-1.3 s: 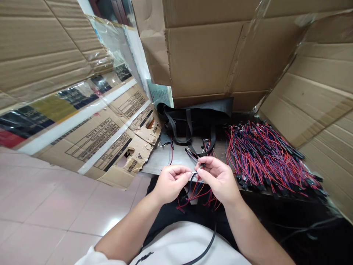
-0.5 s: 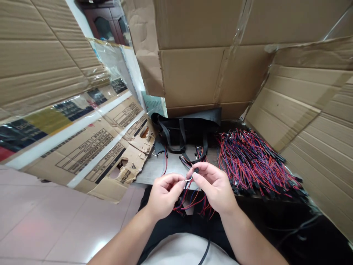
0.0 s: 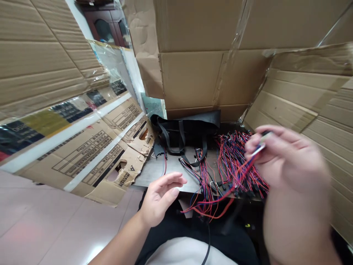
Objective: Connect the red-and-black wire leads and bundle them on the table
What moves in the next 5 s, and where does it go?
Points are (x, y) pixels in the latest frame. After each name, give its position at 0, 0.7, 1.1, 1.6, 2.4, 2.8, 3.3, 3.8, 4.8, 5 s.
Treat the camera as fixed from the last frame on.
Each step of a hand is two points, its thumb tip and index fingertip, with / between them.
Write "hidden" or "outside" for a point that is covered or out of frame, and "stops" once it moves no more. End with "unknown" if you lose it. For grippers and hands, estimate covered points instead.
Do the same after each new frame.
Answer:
red-and-black wire harness: (234, 184) (238, 153) hidden hidden hidden hidden hidden hidden hidden hidden
red-and-black wire harness: (192, 174) (192, 174) (192, 174) (193, 176) (199, 169) (201, 163) (182, 148) (159, 142) (167, 150) (169, 149)
small bunch of red-and-black wires: (206, 180) (206, 180) (206, 180) (207, 183) (213, 177) (226, 173) (224, 172) (222, 173) (216, 184) (216, 184)
left hand: (177, 190)/(182, 176) (181, 180)/(181, 178) (184, 184)/(186, 183) (183, 164)/(188, 163) (181, 165)/(184, 167) (177, 161)/(183, 163) (151, 148)/(151, 146) (125, 141)/(124, 141) (138, 150)/(140, 149) (133, 149)/(134, 147)
right hand: (259, 136)/(257, 132) (229, 131)/(229, 129) (214, 143)/(214, 146) (199, 166)/(195, 160) (206, 157)/(199, 153) (214, 148)/(211, 146) (219, 145)/(218, 145) (215, 149)/(211, 147) (193, 158)/(193, 165) (201, 155)/(201, 163)

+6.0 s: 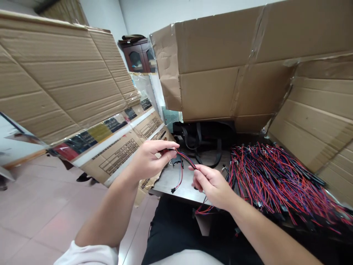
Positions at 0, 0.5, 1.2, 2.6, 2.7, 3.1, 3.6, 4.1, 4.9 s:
red-and-black wire harness: (190, 163) (195, 183) (206, 204) (214, 208) (214, 208) (212, 198) (271, 159) hidden hidden
left hand: (176, 153)/(180, 149) (181, 161)/(181, 161) (201, 180)/(205, 184) (202, 184)/(202, 187) (203, 184)/(202, 188) (191, 164)/(191, 161) (207, 179)/(206, 173) (208, 185)/(208, 184) (242, 167)/(231, 161)
right hand: (194, 172)/(186, 173) (199, 188)/(190, 193) (200, 185)/(198, 182) (208, 187)/(206, 192) (207, 188)/(202, 185) (216, 204)/(204, 206) (261, 141)/(261, 146) (244, 159)/(245, 153) (254, 173)/(240, 169)

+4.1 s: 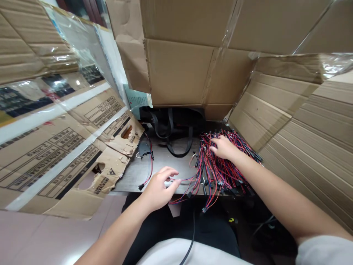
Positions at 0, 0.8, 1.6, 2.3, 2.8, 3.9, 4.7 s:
small bunch of red-and-black wires: (207, 171) (208, 174) (181, 161) (176, 157) (182, 164) (187, 165) (186, 167)
left hand: (180, 180)/(180, 178) (210, 154)/(201, 150) (181, 139)/(180, 136) (181, 135)/(178, 131) (189, 144)/(189, 137) (189, 140)/(187, 139) (191, 142)/(188, 142)
right hand: (211, 147)/(212, 141) (219, 158)/(208, 156) (219, 158)/(210, 155) (201, 149)/(194, 145) (192, 126)/(188, 132) (190, 128)/(192, 131) (194, 122)/(194, 123)

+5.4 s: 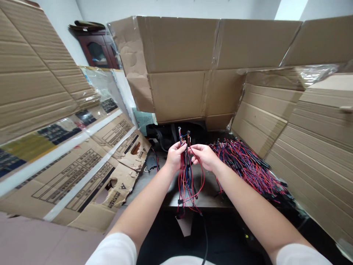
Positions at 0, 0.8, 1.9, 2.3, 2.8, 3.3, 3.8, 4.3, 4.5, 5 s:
small bunch of red-and-black wires: (186, 171) (176, 169) (177, 178) (183, 163) stops
red-and-black wire harness: (201, 175) (200, 166) (212, 185) (198, 183) (197, 187) (201, 196) (201, 197) (201, 199) (201, 199) (206, 197)
left hand: (188, 144)/(186, 143) (172, 142)/(173, 143) (189, 149)/(188, 152) (188, 153)/(190, 153) (196, 169)/(196, 171) (196, 175)/(194, 177) (196, 175)/(192, 178) (200, 178)/(197, 179) (199, 178)/(198, 182) (203, 184)/(200, 174)
right hand: (188, 149)/(190, 149) (199, 135)/(202, 134) (212, 140)/(207, 140) (203, 156)/(198, 156) (200, 163)/(196, 161) (199, 171)/(196, 173) (199, 172)/(197, 174) (198, 173)/(197, 176) (198, 173)/(196, 176) (207, 172)/(204, 172)

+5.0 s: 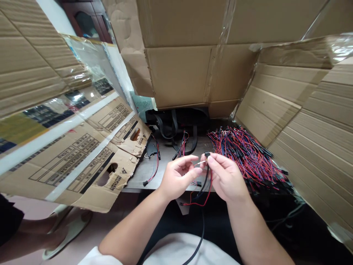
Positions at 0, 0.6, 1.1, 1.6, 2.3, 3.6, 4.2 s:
small bunch of red-and-black wires: (182, 150) (182, 150) (182, 150) (182, 150) (182, 150) (176, 158) (183, 158)
red-and-black wire harness: (206, 183) (220, 167) (218, 158) (213, 155) (224, 153) hidden hidden
red-and-black wire harness: hidden hidden hidden hidden hidden (183, 149) (206, 114)
left hand: (203, 170)/(200, 161) (222, 188)/(220, 175) (197, 175)/(203, 183) (197, 169)/(203, 174) (229, 181)/(225, 165) (187, 181)/(186, 170) (185, 176)/(186, 173)
right hand: (208, 158)/(205, 159) (234, 134)/(227, 136) (245, 118)/(246, 117) (240, 119)/(240, 119) (214, 123)/(216, 126) (181, 135)/(184, 137) (229, 86)/(223, 90)

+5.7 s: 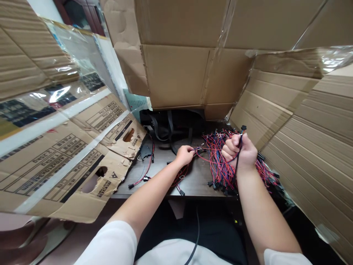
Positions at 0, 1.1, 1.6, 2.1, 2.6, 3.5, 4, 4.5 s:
red-and-black wire harness: (222, 156) (208, 165) (207, 164) (210, 157) (211, 157) (203, 161) (199, 160) (196, 159)
left hand: (194, 151)/(196, 152) (192, 150)/(197, 149) (193, 150)/(197, 149) (189, 146)/(191, 145) (188, 147)/(193, 146) (196, 150)/(192, 151) (192, 149)/(195, 150) (193, 148)/(196, 149)
right hand: (245, 134)/(236, 146) (203, 142)/(206, 142) (203, 150)/(203, 146) (217, 137)/(222, 133) (218, 149)/(222, 145) (207, 152)/(209, 156) (194, 149)/(194, 153) (192, 147)/(193, 150)

